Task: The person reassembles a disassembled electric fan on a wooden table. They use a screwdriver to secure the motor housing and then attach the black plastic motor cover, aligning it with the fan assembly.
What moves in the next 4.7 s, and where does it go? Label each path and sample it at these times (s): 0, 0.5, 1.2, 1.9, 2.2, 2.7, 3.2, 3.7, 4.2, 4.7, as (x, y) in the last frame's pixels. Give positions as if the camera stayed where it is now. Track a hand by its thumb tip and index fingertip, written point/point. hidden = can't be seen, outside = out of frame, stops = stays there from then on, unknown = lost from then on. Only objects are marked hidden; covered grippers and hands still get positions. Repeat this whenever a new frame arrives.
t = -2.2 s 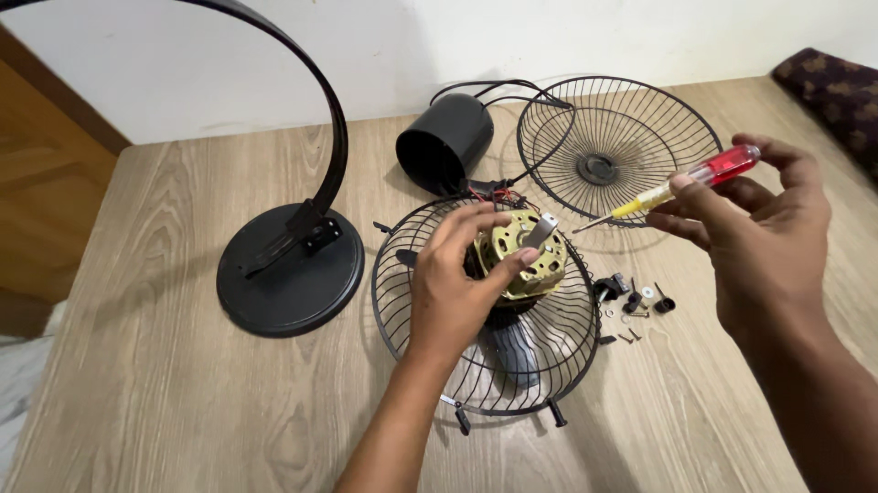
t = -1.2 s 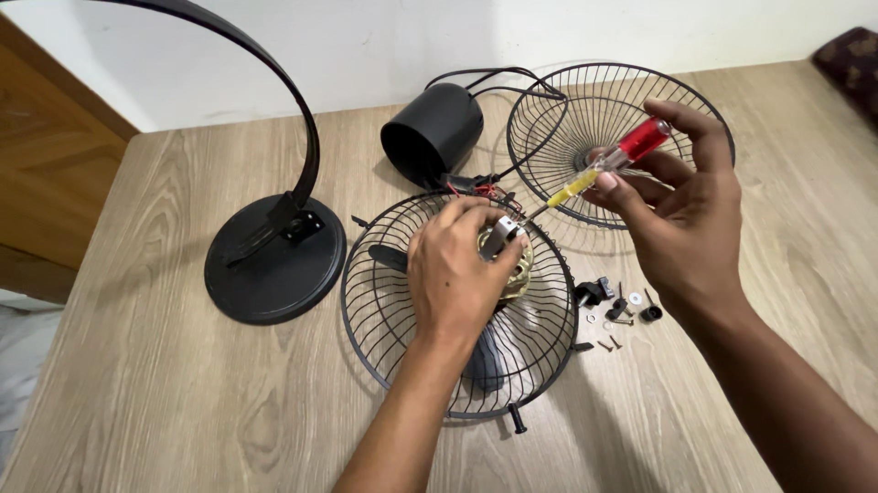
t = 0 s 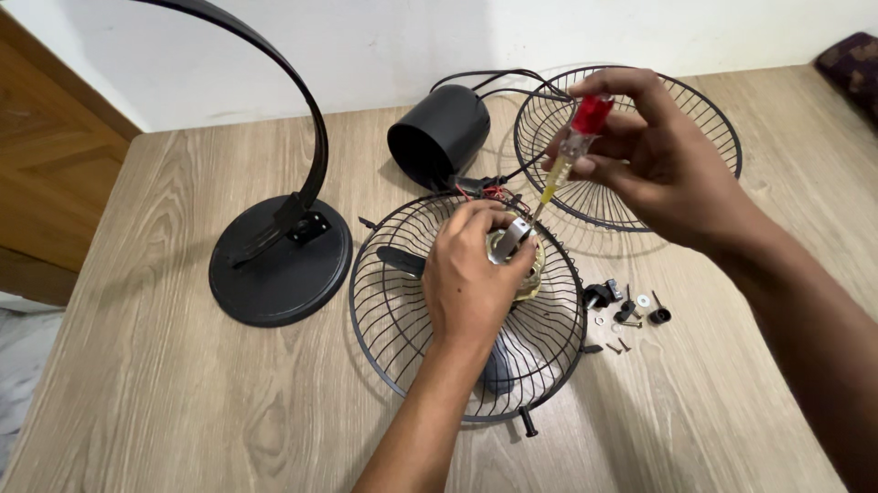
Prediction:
right hand: (580, 166)/(578, 98) (558, 181)/(572, 100) (542, 172)/(591, 99) (539, 161)/(608, 88) (544, 168)/(592, 91) (562, 177)/(578, 103) (550, 166)/(580, 107) (564, 160)/(554, 100) (576, 143)/(588, 106) (589, 152)/(599, 93)

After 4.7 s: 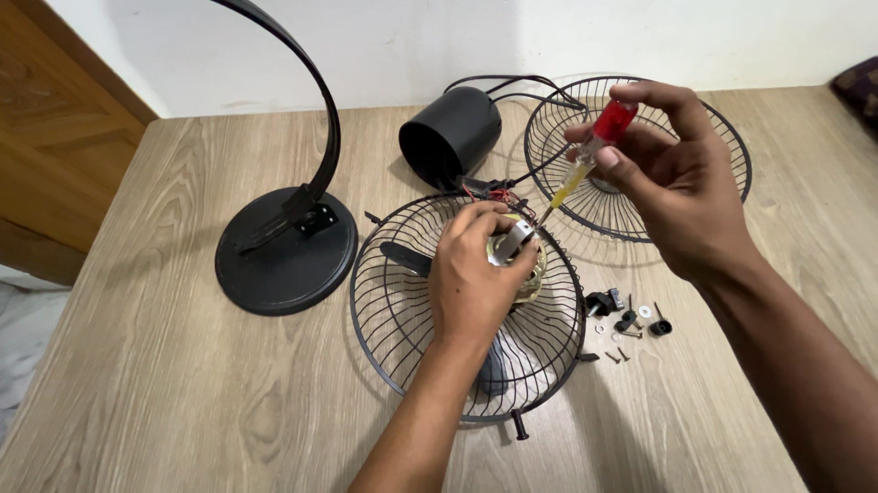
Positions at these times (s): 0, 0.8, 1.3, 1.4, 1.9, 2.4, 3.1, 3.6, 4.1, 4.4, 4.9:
red and yellow screwdriver: (587, 157) (590, 161) (584, 158) (575, 155) (584, 151) (606, 160) (590, 162) (586, 175) (595, 160) (705, 169) (750, 312)
left hand: (531, 245)/(511, 233) (530, 246)/(512, 234) (529, 247)/(511, 236) (529, 246)/(510, 234) (532, 245)/(514, 235) (534, 243)/(512, 232) (531, 247)/(512, 236) (531, 246)/(509, 236) (532, 244)/(508, 234) (553, 261)/(493, 200) (535, 322)/(455, 197)
right hand: (601, 155)/(614, 97) (576, 153)/(630, 101) (574, 136)/(630, 104) (578, 135)/(620, 101) (598, 156)/(622, 89) (601, 148)/(657, 112) (567, 148)/(639, 118) (585, 164)/(641, 128) (590, 137)/(645, 112) (735, 149)/(725, 153) (771, 309)/(761, 308)

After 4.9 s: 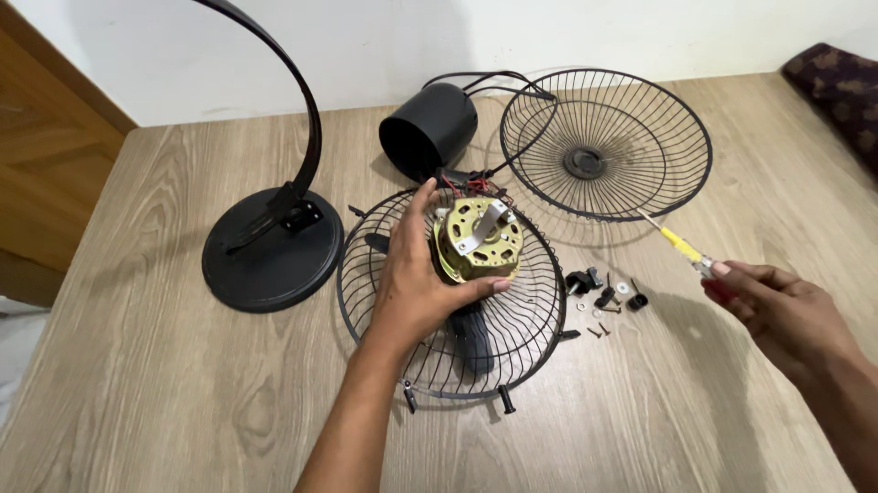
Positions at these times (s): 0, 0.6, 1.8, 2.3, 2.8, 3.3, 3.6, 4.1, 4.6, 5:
red and yellow screwdriver: (690, 255) (670, 276) (646, 271) (614, 257) stops
fan motor with wire grille and blades: (479, 249) (476, 250) (472, 257) (458, 275) (440, 263) stops
black plastic motor cover: (428, 130) (428, 130) (428, 130) (428, 130) (428, 130) (428, 130) (428, 130) (428, 130) (425, 119) (435, 102)
left hand: (510, 292)/(427, 180) (505, 291)/(431, 185) (443, 233)/(383, 185) (416, 249)/(385, 209) (398, 243)/(369, 209) (386, 245)/(386, 215) (375, 238)/(380, 209) (358, 151)/(350, 143) (356, 106)/(360, 114) (370, 68)/(384, 88)
right hand: (731, 269)/(723, 270) (692, 281)/(694, 278) (690, 283)/(704, 273) (701, 280)/(732, 272) (674, 257)/(683, 256) (559, 222)/(566, 216) (518, 212)/(526, 205) (478, 135)/(493, 133) (440, 97)/(488, 131) (451, 70)/(473, 108)

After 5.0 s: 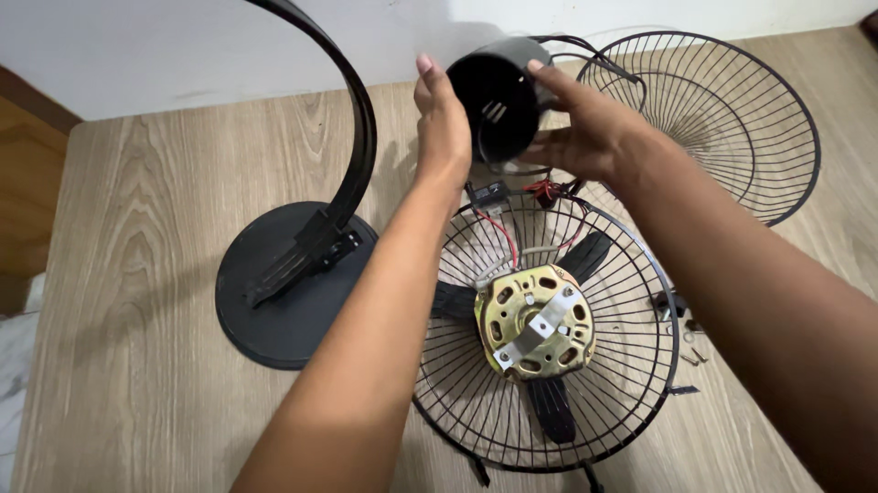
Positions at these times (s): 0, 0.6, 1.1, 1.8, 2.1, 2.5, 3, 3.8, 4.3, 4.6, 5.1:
black plastic motor cover: (497, 99) (552, 69) (596, 84) (607, 143) (600, 141) (619, 130) (632, 152) (625, 180) (623, 178) (641, 179) (659, 162)
left hand: (424, 62)/(423, 77) (453, 43)/(470, 61) (507, 110)/(505, 92) (542, 212)/(509, 113) (551, 220)/(525, 121) (566, 238)/(584, 133) (595, 201)/(562, 170) (641, 151)/(569, 124) (640, 146)/(536, 96) (723, 245)/(618, 73) (747, 236)/(650, 55)
right hand: (533, 64)/(536, 101) (636, 27)/(569, 106) (712, 40)/(585, 137) (836, 58)/(790, 83) (609, 143)/(597, 123) (593, 117)/(562, 114) (637, 126)/(599, 123) (660, 163)/(600, 161) (656, 161)/(597, 159) (668, 154)/(597, 151) (722, 172)/(630, 133)

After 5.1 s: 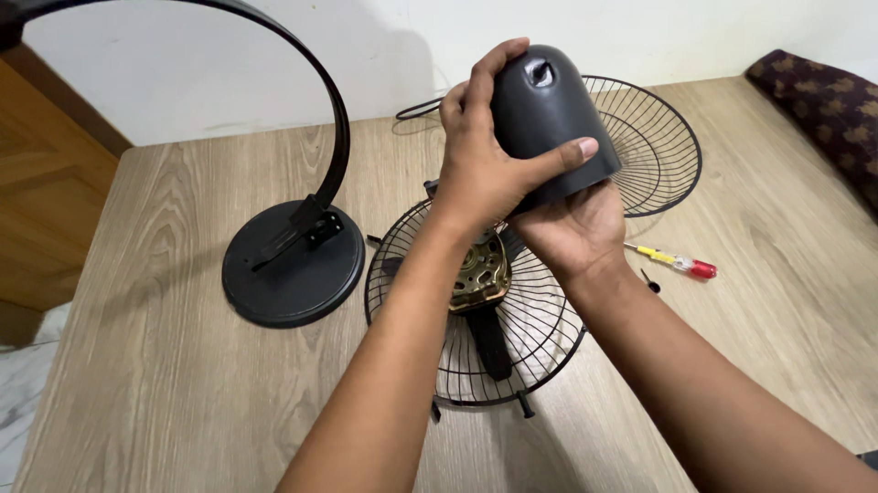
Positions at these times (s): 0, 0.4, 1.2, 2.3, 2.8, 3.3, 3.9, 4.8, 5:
black plastic motor cover: (546, 126) (543, 129) (543, 146) (556, 160) (543, 146) (527, 130) (517, 131) (507, 145) (507, 147)
left hand: (592, 158)/(516, 46) (554, 100)/(535, 64) (523, 89)/(518, 91) (576, 132)/(577, 109) (564, 202)/(537, 221) (597, 169)/(579, 151) (564, 144)/(546, 133) (542, 154)/(525, 140) (541, 157)/(526, 143)
right hand: (587, 130)/(527, 109) (577, 128)/(526, 109) (622, 174)/(620, 203) (597, 115)/(595, 119) (622, 110)/(616, 117) (622, 112)/(607, 125) (610, 129)/(598, 146) (617, 308)/(620, 298) (614, 312)/(623, 305)

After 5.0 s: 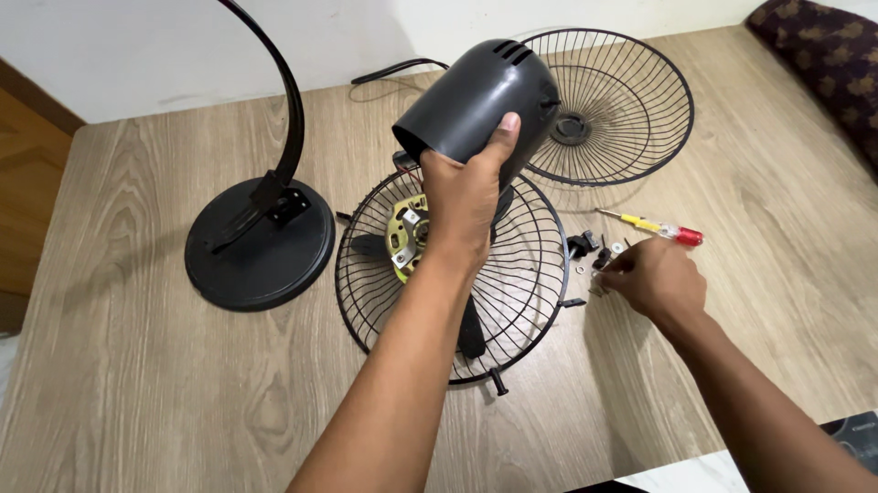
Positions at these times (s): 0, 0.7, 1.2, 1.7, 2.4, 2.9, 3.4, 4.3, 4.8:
small metal washer: hidden (594, 282) (611, 118) (557, 101) (548, 97) (543, 97) (548, 100) hidden hidden
right hand: (602, 282)/(613, 275) (597, 285)/(605, 279) (624, 123)/(613, 135) (578, 100)/(571, 110) (555, 106)/(562, 90) (546, 113)/(554, 96) (551, 113)/(559, 94) (610, 112)/(607, 124) (589, 265)/(600, 259)

